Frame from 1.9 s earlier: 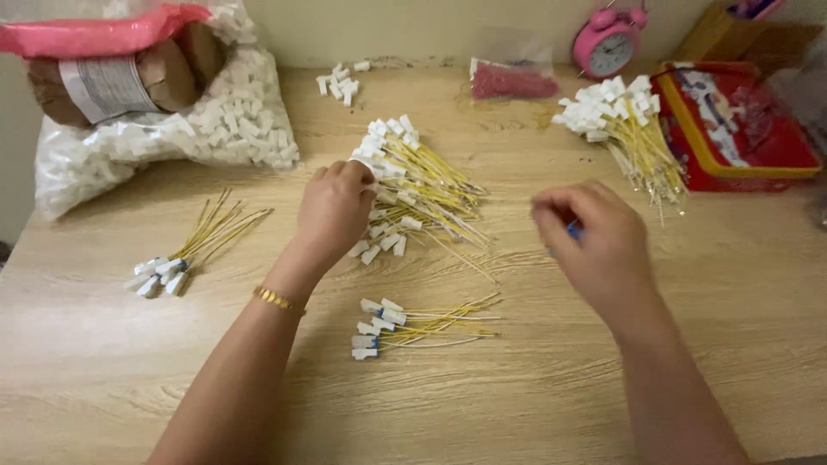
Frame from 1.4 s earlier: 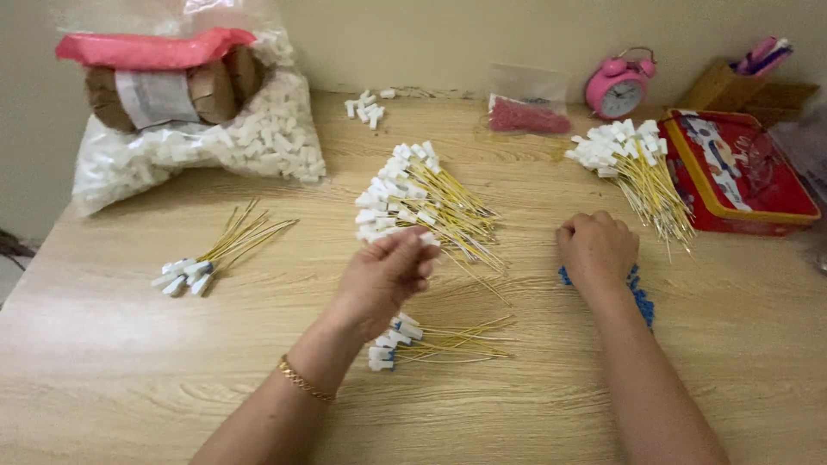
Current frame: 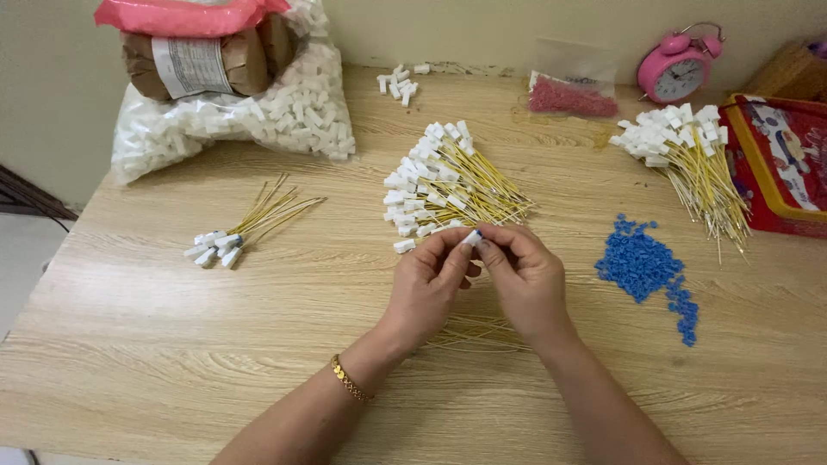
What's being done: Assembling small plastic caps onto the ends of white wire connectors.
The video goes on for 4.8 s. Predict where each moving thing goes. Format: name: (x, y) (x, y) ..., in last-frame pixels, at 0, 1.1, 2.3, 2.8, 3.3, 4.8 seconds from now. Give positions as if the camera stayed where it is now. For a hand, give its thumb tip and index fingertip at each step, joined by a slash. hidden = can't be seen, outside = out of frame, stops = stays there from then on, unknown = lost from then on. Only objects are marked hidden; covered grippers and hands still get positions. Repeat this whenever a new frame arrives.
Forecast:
white connector with wires: (481, 232) (472, 298) hidden hidden hidden hidden
white connector with wires: hidden hidden (505, 225) (498, 223) (497, 217) (462, 274)
small blue plastic cap: hidden hidden hidden hidden (489, 242) (422, 281)
left hand: (466, 246)/(475, 233) (390, 210)/(396, 193) (485, 262)/(483, 238) (483, 257)/(480, 239) (484, 259)/(481, 237) (438, 218)/(443, 204)
right hand: (478, 245)/(476, 230) (652, 255)/(654, 245) (595, 257)/(599, 255) (578, 250)/(581, 242) (489, 249)/(483, 234) (585, 245)/(594, 248)

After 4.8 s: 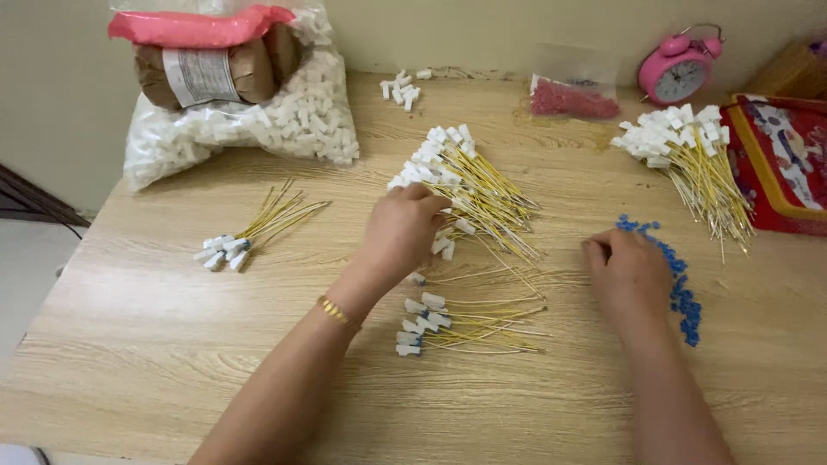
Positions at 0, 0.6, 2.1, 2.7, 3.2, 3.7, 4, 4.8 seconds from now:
white connector with wires: hidden (478, 224) (476, 311) (471, 316) hidden hidden hidden hidden
white connector with wires: hidden hidden hidden hidden (499, 258) (473, 195) (505, 241) (525, 222)
small blue plastic cap: hidden (536, 249) (448, 308) hidden hidden hidden hidden hidden
left hand: (441, 219)/(446, 205) (447, 238)/(450, 214) (443, 314)/(457, 301) (464, 238)/(464, 229) (477, 265)/(474, 241) (425, 212)/(430, 201) (449, 232)/(450, 216) (488, 266)/(483, 237)
right hand: (590, 247)/(599, 250) (540, 251)/(541, 237) (609, 254)/(617, 248) (619, 235)/(622, 236) (536, 255)/(534, 242) (532, 246)/(523, 234) (536, 263)/(540, 242) (497, 246)/(494, 237)

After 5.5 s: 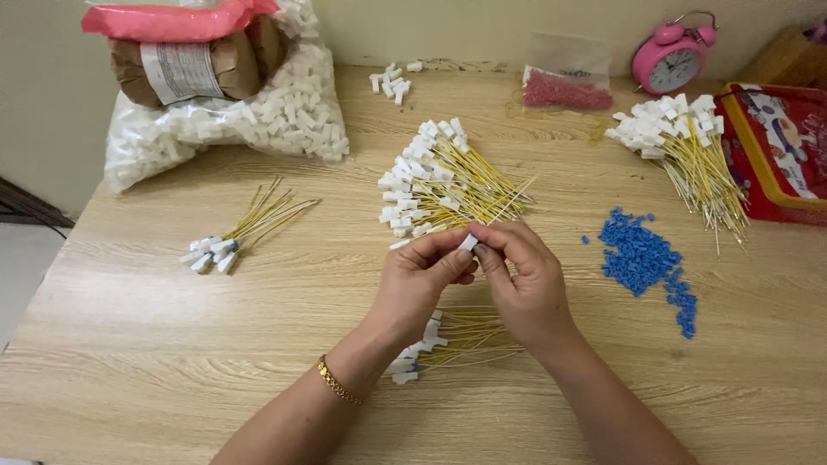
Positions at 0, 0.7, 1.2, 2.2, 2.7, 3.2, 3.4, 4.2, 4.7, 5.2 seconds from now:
white connector with wires: (491, 217) (472, 314) (458, 306) hidden hidden hidden hidden hidden hidden hidden
white connector with wires: hidden hidden hidden (523, 215) (498, 207) (495, 213) (499, 219) (482, 221) (471, 305) (476, 304)
small blue plastic cap: hidden (440, 315) (415, 301) hidden hidden hidden hidden hidden hidden hidden
small blue plastic cap: hidden hidden hidden (488, 243) (492, 247) (493, 249) (487, 250) (467, 252) (452, 276) (440, 296)
left hand: (465, 253)/(465, 231) (435, 318)/(440, 302) (397, 182)/(406, 158) (470, 251)/(476, 238) (469, 260)/(469, 244) (474, 263)/(471, 248) (481, 267)/(478, 250) (473, 263)/(469, 247) (441, 285)/(442, 270) (424, 188)/(427, 174)
right hand: (479, 247)/(470, 228) (589, 239)/(611, 231) (592, 239)/(603, 244) (491, 247)/(491, 237) (499, 243)/(490, 237) (498, 250)/(496, 239) (494, 252)/(487, 243) (479, 268)/(465, 246) (587, 237)/(604, 240) (585, 237)/(595, 239)

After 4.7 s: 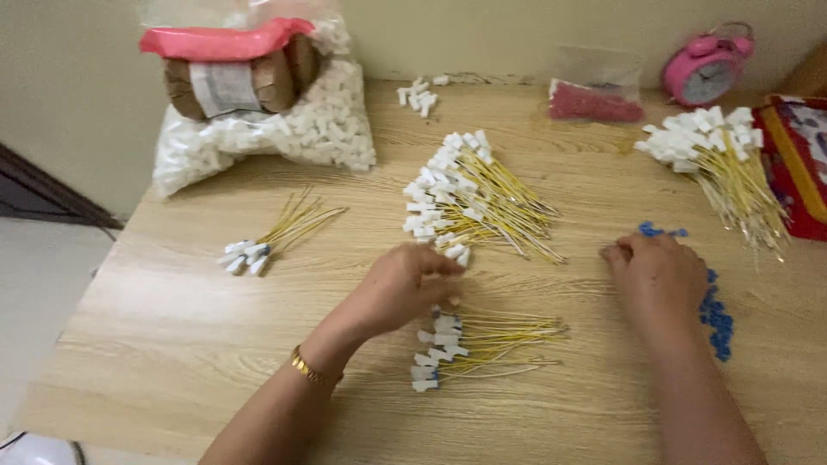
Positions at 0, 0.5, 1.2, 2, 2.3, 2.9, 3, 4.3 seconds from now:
white connector with wires: hidden hidden (544, 229) (525, 223) (520, 233) (492, 306) (488, 305) hidden
small blue plastic cap: (470, 284) (457, 304) hidden hidden hidden hidden hidden hidden
small blue plastic cap: hidden hidden hidden hidden (502, 262) (462, 294) (453, 301) hidden
left hand: (458, 293)/(460, 279) (444, 197)/(447, 184) (505, 263)/(504, 234) (499, 269)/(501, 246) (491, 265)/(495, 245) (446, 302)/(449, 296) (442, 271)/(440, 271) (500, 268)/(493, 247)
right hand: (609, 249)/(626, 252) (606, 249)/(616, 251) (521, 252)/(511, 243) (514, 256)/(507, 245) (509, 270)/(499, 245) (626, 258)/(638, 257) (625, 257)/(639, 265) (502, 250)/(496, 242)

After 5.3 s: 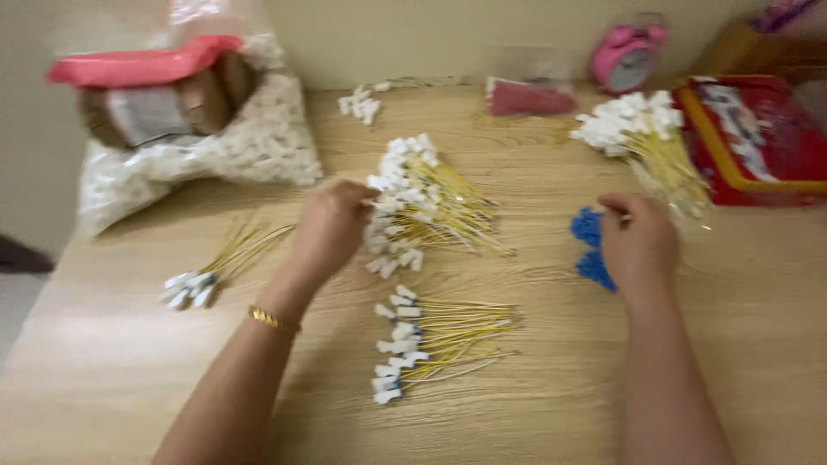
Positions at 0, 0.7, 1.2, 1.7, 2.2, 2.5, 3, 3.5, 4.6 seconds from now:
white connector with wires: hidden hidden (455, 212) (475, 216) (458, 219) (458, 221) (436, 252) (451, 303) hidden
small blue plastic cap: hidden hidden hidden hidden (451, 257) (438, 257) (437, 252) (416, 302) hidden
left hand: (368, 205)/(378, 198) (377, 187)/(379, 169) (426, 253)/(428, 236) (443, 263)/(441, 248) (446, 270)/(446, 251) (434, 262)/(434, 246) (430, 261)/(432, 244) (413, 235)/(412, 223) (447, 272)/(440, 244)
right hand: (611, 216)/(607, 206) (564, 224)/(563, 220) (550, 223)/(558, 223) (448, 257)/(453, 246) (445, 258)/(444, 250) (442, 265)/(433, 248) (454, 264)/(442, 247) (558, 232)/(567, 237) (454, 269)/(451, 251)

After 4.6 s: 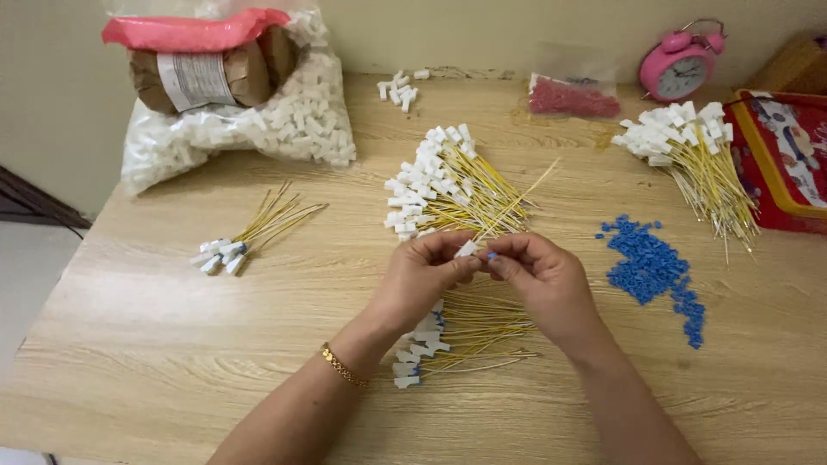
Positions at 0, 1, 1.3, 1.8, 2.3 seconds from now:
white connector with wires: (504, 213) (495, 227) (499, 227) (481, 301) (473, 295)
left hand: (482, 265)/(475, 235) (491, 266)/(481, 245) (483, 262)/(477, 246) (443, 312)/(449, 294) (447, 196)/(456, 181)
right hand: (490, 262)/(488, 244) (491, 249)/(483, 240) (489, 261)/(477, 244) (598, 234)/(607, 220) (584, 221)/(589, 218)

